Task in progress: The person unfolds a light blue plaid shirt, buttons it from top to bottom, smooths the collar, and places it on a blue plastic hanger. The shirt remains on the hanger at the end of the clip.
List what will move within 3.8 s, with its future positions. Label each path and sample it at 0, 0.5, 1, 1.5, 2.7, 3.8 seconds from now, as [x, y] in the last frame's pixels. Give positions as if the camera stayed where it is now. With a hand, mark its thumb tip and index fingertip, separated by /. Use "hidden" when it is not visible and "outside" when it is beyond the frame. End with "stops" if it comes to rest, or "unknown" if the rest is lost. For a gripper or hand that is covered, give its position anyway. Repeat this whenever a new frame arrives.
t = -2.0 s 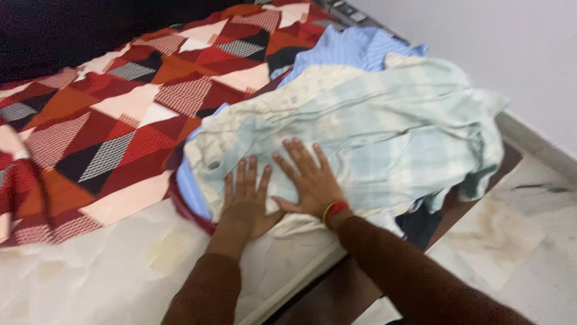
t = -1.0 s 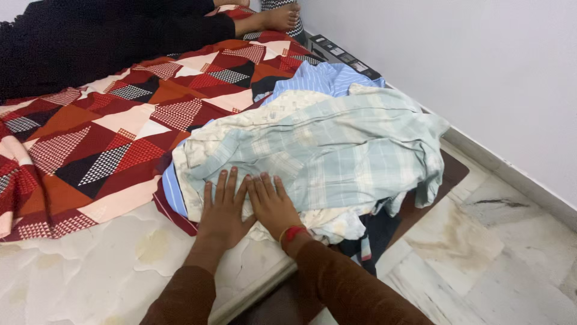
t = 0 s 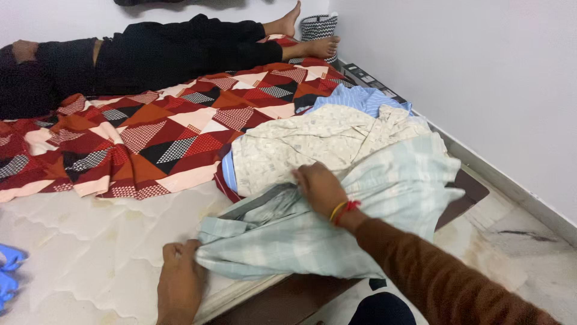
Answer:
light blue plaid shirt: [338, 226] [299, 256] [266, 239] [189, 249] outside outside
left hand: [198, 265]/[197, 245] [171, 272]/[179, 259] [161, 226]/[149, 221] outside outside unknown
right hand: [299, 179]/[301, 180] [290, 231]/[283, 211] [282, 143]/[279, 130] [359, 12]/[376, 33] [235, 179]/[228, 181] [180, 92]/[172, 120]

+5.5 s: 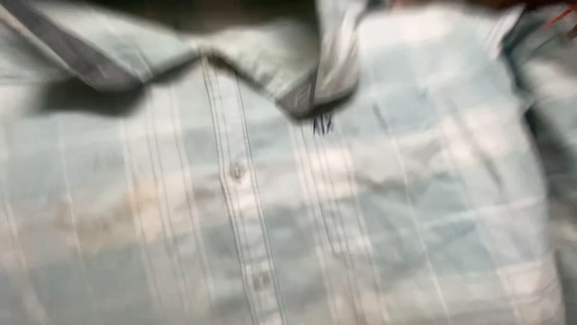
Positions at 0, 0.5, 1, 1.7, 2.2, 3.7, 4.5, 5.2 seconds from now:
light blue plaid shirt: [270, 199] [242, 203] [236, 165] [245, 146] [248, 132] [253, 129] [253, 138] [256, 139]
left hand: [100, 125]/[68, 141] [40, 87]/[0, 101] [56, 59]/[29, 66] [169, 66]/[154, 61] [220, 77]/[221, 83] [245, 117]/[249, 123] stops
right hand: [389, 46]/[394, 21] [383, 22]/[378, 22] [353, 3]/[354, 3] [313, 49]/[305, 34] [255, 93]/[272, 92] [257, 114]/[257, 112] [252, 121]/[255, 124] [254, 117]/[256, 124]

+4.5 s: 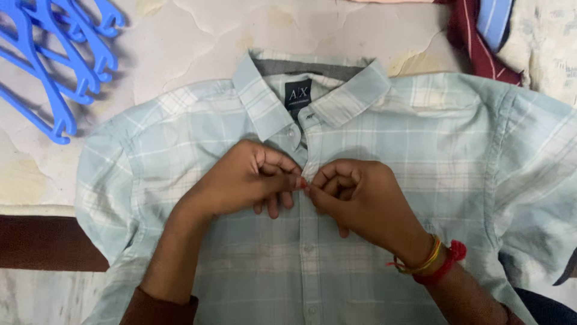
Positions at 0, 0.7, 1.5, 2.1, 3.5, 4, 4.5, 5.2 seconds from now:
light blue plaid shirt: [307, 226] [311, 226] [310, 227] [309, 227] [296, 220] [299, 212] [307, 222] [312, 244]
left hand: [298, 180]/[301, 188] [298, 177]/[300, 186] [297, 170]/[303, 177] [308, 155]/[299, 147] [276, 115]/[282, 105] [300, 160]/[273, 171] [303, 205]/[294, 215] [299, 206]/[297, 207]
right hand: [310, 194]/[311, 190] [313, 184]/[313, 190] [305, 187]/[314, 184] [337, 148]/[347, 172] [304, 230]/[305, 222] [315, 218]/[318, 215] [304, 197]/[312, 208] [309, 200]/[311, 213]

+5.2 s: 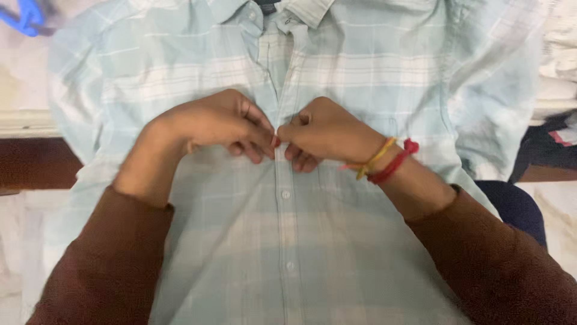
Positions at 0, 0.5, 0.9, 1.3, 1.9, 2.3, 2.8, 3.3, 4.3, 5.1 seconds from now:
light blue plaid shirt: [284, 176] [297, 234] [292, 232] [294, 216] [293, 217] [297, 220] [288, 215] [292, 213] [290, 209] [288, 221]
left hand: [272, 139]/[271, 145] [281, 163]/[286, 162] [289, 155]/[292, 158] [290, 147]/[295, 154] [298, 147]/[297, 157] [299, 153]/[296, 156] [293, 147]/[290, 149] [299, 153]/[297, 152] [248, 135]/[249, 136] [289, 214]/[269, 225]
right hand: [280, 131]/[283, 149] [300, 169]/[290, 165] [305, 161]/[296, 163] [301, 151]/[297, 164] [305, 150]/[299, 162] [305, 143]/[300, 154] [298, 140]/[297, 145] [302, 130]/[303, 151] [337, 122]/[335, 138] [316, 140]/[309, 145]

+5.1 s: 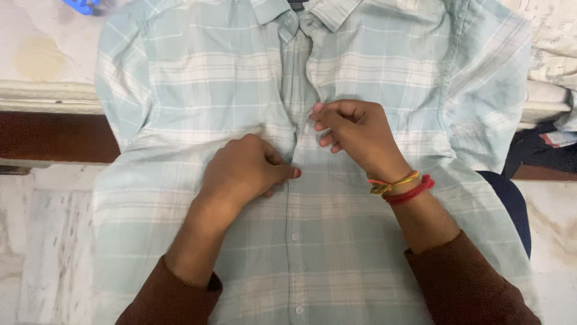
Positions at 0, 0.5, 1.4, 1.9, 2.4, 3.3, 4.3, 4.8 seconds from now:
light blue plaid shirt: [296, 181] [294, 184] [297, 187] [297, 190] [294, 184] [298, 187] [299, 186] [296, 195]
left hand: [297, 174]/[280, 183] [286, 168]/[280, 175] [288, 170]/[295, 169] [292, 164]/[296, 160] [288, 163]/[295, 157] [292, 165]/[294, 162] [288, 177]/[273, 156] [286, 231]/[278, 232]
right hand: [323, 112]/[316, 118] [316, 147]/[311, 146] [304, 171]/[305, 175] [306, 166]/[304, 171] [305, 162]/[302, 173] [307, 158]/[304, 167] [335, 159]/[348, 166] [307, 242]/[302, 242]

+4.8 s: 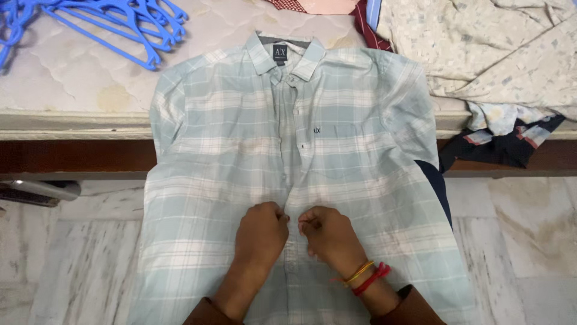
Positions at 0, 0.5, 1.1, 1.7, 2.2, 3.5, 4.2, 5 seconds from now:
light blue plaid shirt: [293, 190] [293, 188] [293, 202] [289, 203] [291, 199] [295, 200] [293, 202] [290, 209]
left hand: [287, 216]/[281, 220] [282, 208]/[285, 209] [286, 204]/[292, 210] [282, 203]/[289, 207] [281, 204]/[289, 208] [298, 213]/[297, 214] [286, 227]/[277, 223] [288, 253]/[288, 264]
right hand: [303, 223]/[300, 226] [299, 210]/[296, 213] [297, 212]/[295, 213] [293, 206]/[297, 215] [294, 207]/[299, 219] [301, 203]/[302, 213] [312, 204]/[323, 212] [300, 262]/[296, 262]

